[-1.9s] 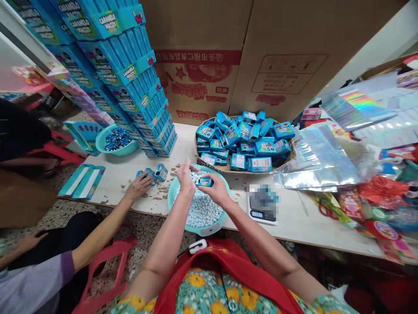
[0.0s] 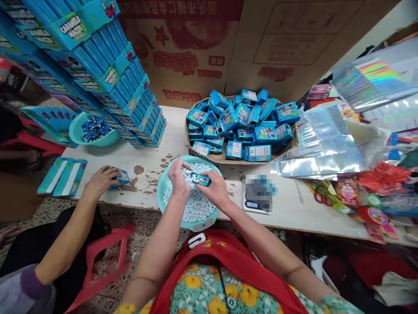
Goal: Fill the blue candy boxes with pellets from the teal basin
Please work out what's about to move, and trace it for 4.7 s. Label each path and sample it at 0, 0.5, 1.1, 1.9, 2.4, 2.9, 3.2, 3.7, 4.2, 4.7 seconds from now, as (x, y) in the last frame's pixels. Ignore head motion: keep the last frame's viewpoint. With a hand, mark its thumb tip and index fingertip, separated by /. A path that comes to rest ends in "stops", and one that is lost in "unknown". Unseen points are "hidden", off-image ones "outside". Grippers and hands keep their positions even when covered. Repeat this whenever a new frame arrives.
blue candy box: (201, 180) (199, 179) (196, 182) (246, 196) (241, 199) stops
blue candy box: (261, 186) (261, 186) (261, 186) (261, 186) (260, 182) (224, 180) (223, 177) (225, 175) (269, 184) (267, 181)
left hand: (182, 157)/(186, 166) (178, 154)/(185, 166) (194, 156)/(195, 170) (205, 181)/(202, 179) (204, 179)/(203, 179) (200, 170)/(207, 171) (201, 170)/(205, 169) (207, 166)/(210, 167) (210, 148)/(210, 143) (212, 119)/(200, 116)
right hand: (197, 185)/(199, 176) (196, 184)/(197, 174) (195, 184)/(197, 176) (247, 197)/(251, 194) (267, 184)/(273, 182) (224, 183)/(225, 176) (222, 181)/(224, 174) (224, 178)/(227, 171) (269, 187)/(275, 185) (293, 195)/(307, 192)

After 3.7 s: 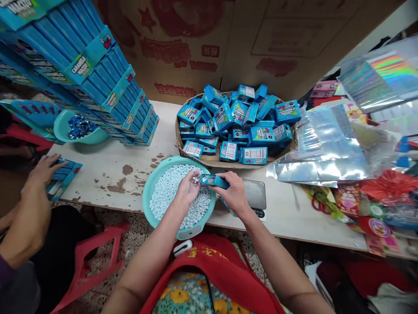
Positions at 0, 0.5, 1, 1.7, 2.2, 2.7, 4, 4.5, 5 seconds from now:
blue candy box: (214, 181) (263, 191) (260, 187) (260, 187) (253, 177) hidden (121, 179) stops
blue candy box: (189, 114) (189, 114) (192, 116) (324, 217) (314, 221) (277, 193) (197, 191) (188, 194) (192, 197)
left hand: (194, 171)/(198, 172) (199, 151)/(198, 145) (202, 119)/(189, 115) (259, 176)/(258, 166) (251, 183)/(252, 172) unknown
right hand: (211, 186)/(215, 178) (261, 195)/(268, 192) (287, 206)/(302, 203) (321, 217)/(331, 217) (313, 220)/(321, 221) (276, 193)/(284, 193) (189, 197)/(194, 188) (182, 200)/(183, 189) (179, 202)/(182, 191)

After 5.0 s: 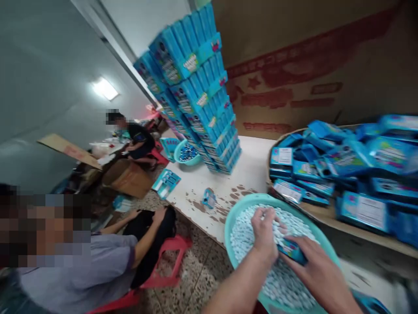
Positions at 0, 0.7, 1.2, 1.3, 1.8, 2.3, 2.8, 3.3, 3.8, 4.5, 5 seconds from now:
blue candy box: (291, 250) (282, 234) (292, 242) (283, 233) (279, 233) (309, 239) (288, 240) (283, 240) (284, 238) (320, 245) outside
blue candy box: (288, 191) (288, 191) (288, 191) (288, 191) (288, 191) (288, 191) (288, 191) (288, 191) (288, 191) (288, 191) (287, 180)
left hand: (269, 205)/(268, 211) (273, 207)/(272, 213) (278, 212)/(284, 225) (272, 206)/(280, 219) (265, 207)/(272, 214) (290, 231)/(286, 228) (267, 205)/(268, 211) (264, 200)/(265, 210) (274, 202)/(272, 212) (269, 198)/(264, 194) (308, 197)/(293, 174)
right hand: (277, 248)/(279, 236) (281, 241)/(283, 232) (280, 240)/(280, 227) (277, 239)/(277, 226) (274, 237)/(277, 226) (305, 244)/(310, 233) (284, 243)/(287, 232) (279, 243)/(281, 230) (279, 243)/(282, 229) (327, 255)/(333, 239) outside

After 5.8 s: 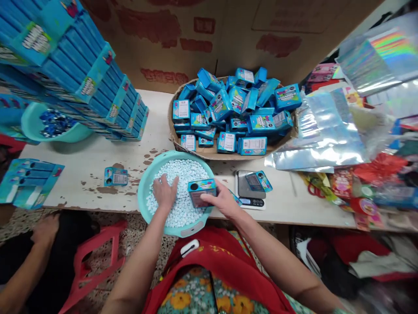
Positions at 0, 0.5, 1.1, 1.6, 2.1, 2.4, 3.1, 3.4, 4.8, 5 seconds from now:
blue candy box: (202, 191) (207, 203) (190, 196) (183, 194) (187, 184) (192, 183) (194, 190) (203, 201) (188, 189) (190, 189)
left hand: (176, 179)/(165, 175) (176, 174)/(176, 176) (165, 174)/(168, 179) (158, 168)/(163, 177) (162, 159)/(166, 168) (170, 157)/(177, 170) (170, 157)/(174, 165) (199, 171)/(195, 170) (172, 165)/(172, 173) (172, 165)/(171, 175)
right hand: (199, 197)/(200, 186) (204, 205)/(206, 194) (186, 202)/(188, 192) (178, 199)/(181, 189) (185, 190)/(186, 181) (191, 189)/(191, 179) (191, 196)/(196, 184) (199, 206)/(205, 195) (184, 194)/(186, 184) (184, 195)/(187, 184)

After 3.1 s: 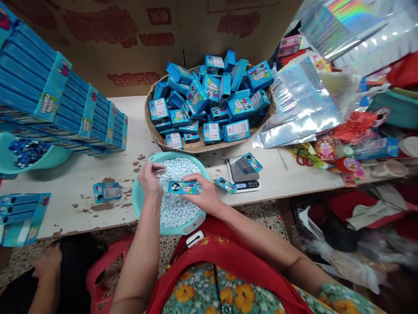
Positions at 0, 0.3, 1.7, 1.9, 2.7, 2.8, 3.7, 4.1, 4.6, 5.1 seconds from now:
blue candy box: (184, 188) (194, 196) (179, 187) (180, 187) (183, 187) (185, 194) (285, 189) stops
left hand: (153, 160)/(159, 168) (189, 168)/(186, 168) (153, 168)/(157, 176) (153, 167)/(157, 178) (141, 166)/(148, 175) (156, 166)/(159, 177) (262, 131)/(262, 144) (261, 131)/(263, 144) (261, 130)/(262, 143) (224, 160)/(220, 165)
right hand: (181, 194)/(184, 182) (192, 202)/(196, 190) (175, 194)/(175, 183) (176, 194)/(176, 183) (180, 198)/(184, 183) (186, 204)/(190, 187) (291, 186)/(295, 183) (288, 187)/(291, 183) (289, 187)/(293, 183) (288, 189)/(294, 185)

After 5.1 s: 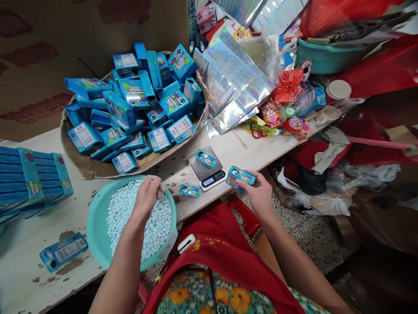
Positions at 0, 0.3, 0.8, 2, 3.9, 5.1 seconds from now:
blue candy box: (206, 159) (206, 159) (206, 159) (206, 159) (34, 275) (35, 272)
blue candy box: (241, 178) (238, 179) (244, 179) (239, 180) (206, 160) (139, 218)
left hand: (163, 177)/(163, 183) (185, 169)/(187, 172) (207, 155)/(207, 152) (139, 207)/(140, 207) (101, 219)/(101, 215) (53, 234)/(78, 239)
right hand: (238, 180)/(244, 172) (236, 181)/(242, 173) (243, 179)/(249, 172) (236, 183)/(244, 175) (236, 173)/(238, 169) (123, 239)/(119, 225)

